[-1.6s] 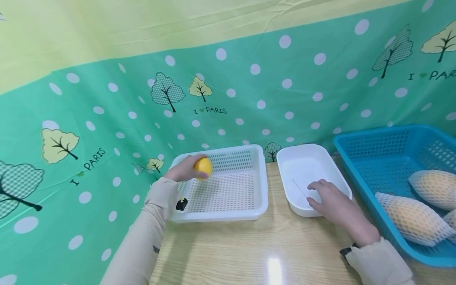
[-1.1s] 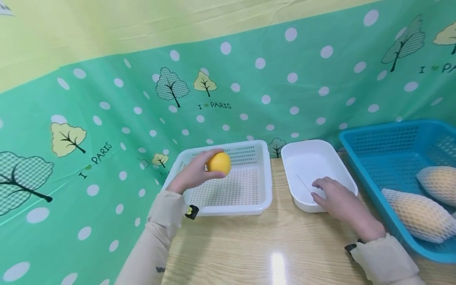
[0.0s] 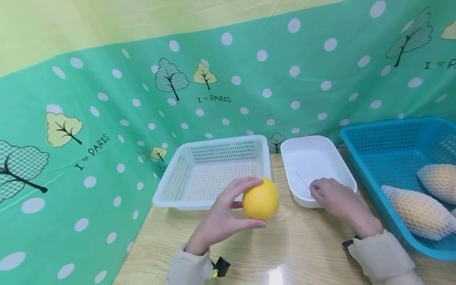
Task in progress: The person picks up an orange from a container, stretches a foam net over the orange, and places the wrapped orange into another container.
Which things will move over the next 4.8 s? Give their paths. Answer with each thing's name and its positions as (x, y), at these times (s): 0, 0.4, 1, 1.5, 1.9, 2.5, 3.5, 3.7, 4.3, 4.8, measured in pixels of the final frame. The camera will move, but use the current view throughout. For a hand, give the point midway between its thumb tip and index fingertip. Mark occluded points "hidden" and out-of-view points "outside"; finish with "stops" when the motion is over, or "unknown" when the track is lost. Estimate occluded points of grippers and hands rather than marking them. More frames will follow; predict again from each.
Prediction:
yellow-orange fruit: (261, 199) (277, 223) (293, 242) (295, 248) (297, 253) (295, 252) (297, 256) (298, 258) (316, 256) (315, 259)
white foam net sleeve: (311, 176) (311, 176) (311, 176) (311, 176) (310, 176) (307, 175) (299, 171) (297, 174) (302, 185) (300, 187)
left hand: (262, 205) (280, 228) (297, 248) (300, 256) (306, 263) (305, 260) (307, 265) (308, 264) (312, 257) (313, 261)
right hand: (309, 190) (310, 192) (312, 181) (311, 187) (313, 187) (313, 176) (308, 170) (305, 174) (308, 185) (307, 185)

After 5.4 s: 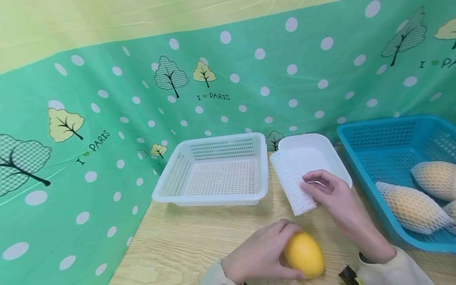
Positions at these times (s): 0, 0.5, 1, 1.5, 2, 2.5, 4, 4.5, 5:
white foam net sleeve: (294, 181) (286, 185) (277, 182) (272, 182) (277, 184) (278, 186) (282, 194) (282, 203) (280, 212)
left hand: (303, 257) (290, 213) (275, 208) (274, 210) (264, 198) (263, 200) (274, 214) (278, 225) (277, 234)
right hand: (301, 181) (294, 187) (285, 198) (286, 198) (290, 198) (290, 199) (293, 211) (295, 220) (290, 233)

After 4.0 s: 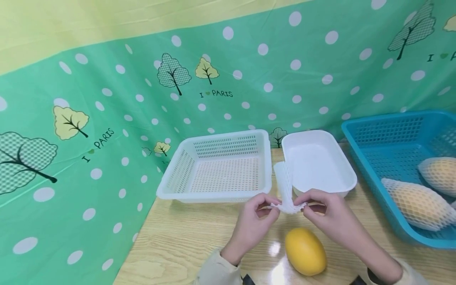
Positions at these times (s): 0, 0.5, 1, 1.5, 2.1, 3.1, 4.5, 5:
yellow-orange fruit: (306, 251) (306, 251) (306, 251) (307, 251) (311, 251) (309, 253) (298, 229) (296, 231)
white foam net sleeve: (286, 190) (285, 199) (284, 208) (287, 214) (293, 216) (294, 218) (295, 203) (294, 211)
left hand: (278, 210) (281, 222) (281, 231) (283, 238) (288, 247) (299, 244) (292, 229) (296, 231)
right hand: (297, 207) (299, 217) (294, 230) (302, 247) (309, 246) (311, 251) (303, 217) (298, 223)

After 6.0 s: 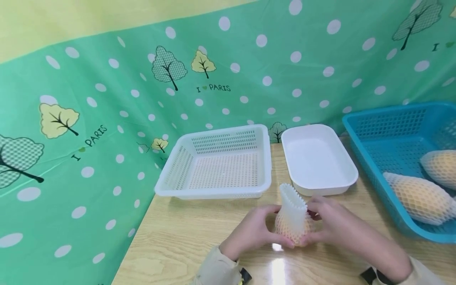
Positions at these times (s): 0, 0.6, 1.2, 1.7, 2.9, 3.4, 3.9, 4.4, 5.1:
yellow-orange fruit: (293, 226) (294, 227) (295, 226) (294, 226) (296, 227) (296, 226) (295, 228) (295, 227) (296, 212)
white foam net sleeve: (293, 218) (293, 220) (295, 220) (295, 223) (296, 226) (296, 225) (295, 227) (295, 227) (296, 213)
left hand: (290, 228) (293, 235) (294, 225) (294, 229) (293, 231) (296, 229) (295, 231) (295, 229) (291, 215)
right hand: (298, 231) (298, 234) (295, 220) (298, 227) (300, 225) (296, 225) (298, 230) (298, 226) (293, 210)

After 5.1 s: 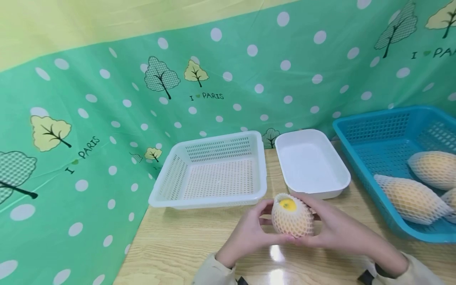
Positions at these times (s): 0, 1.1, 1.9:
yellow-orange fruit: (292, 218) (295, 205) (314, 197)
white foam net sleeve: (292, 219) (295, 206) (314, 198)
left hand: (287, 220) (283, 209) (277, 206)
right hand: (289, 215) (294, 204) (313, 196)

